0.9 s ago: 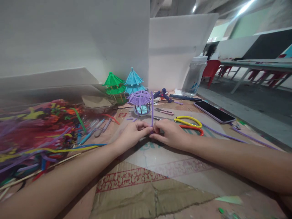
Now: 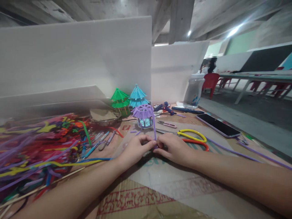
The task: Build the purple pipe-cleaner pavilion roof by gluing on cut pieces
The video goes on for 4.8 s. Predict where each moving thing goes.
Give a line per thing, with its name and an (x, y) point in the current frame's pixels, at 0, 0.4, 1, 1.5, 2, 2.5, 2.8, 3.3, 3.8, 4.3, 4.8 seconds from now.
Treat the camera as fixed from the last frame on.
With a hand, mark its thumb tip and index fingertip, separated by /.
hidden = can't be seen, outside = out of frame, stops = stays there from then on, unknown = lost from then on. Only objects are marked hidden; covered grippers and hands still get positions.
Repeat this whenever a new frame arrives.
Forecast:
left hand: (157, 142)/(155, 147) (156, 142)/(154, 146) (157, 142)/(154, 146) (157, 142)/(154, 146) (156, 140)/(153, 145) (155, 141)/(153, 144) (156, 143)/(154, 144) (156, 141)/(152, 144) (153, 137)/(151, 140) (157, 141)/(154, 143) (158, 141)/(154, 144)
right hand: (154, 150)/(161, 150) (154, 151)/(160, 149) (154, 152)/(161, 149) (153, 151)/(161, 149) (153, 151)/(158, 149) (153, 148)/(154, 153) (152, 147)/(156, 153) (153, 149)/(153, 151) (154, 146)/(157, 149) (155, 149)/(160, 147) (154, 149)/(160, 147)

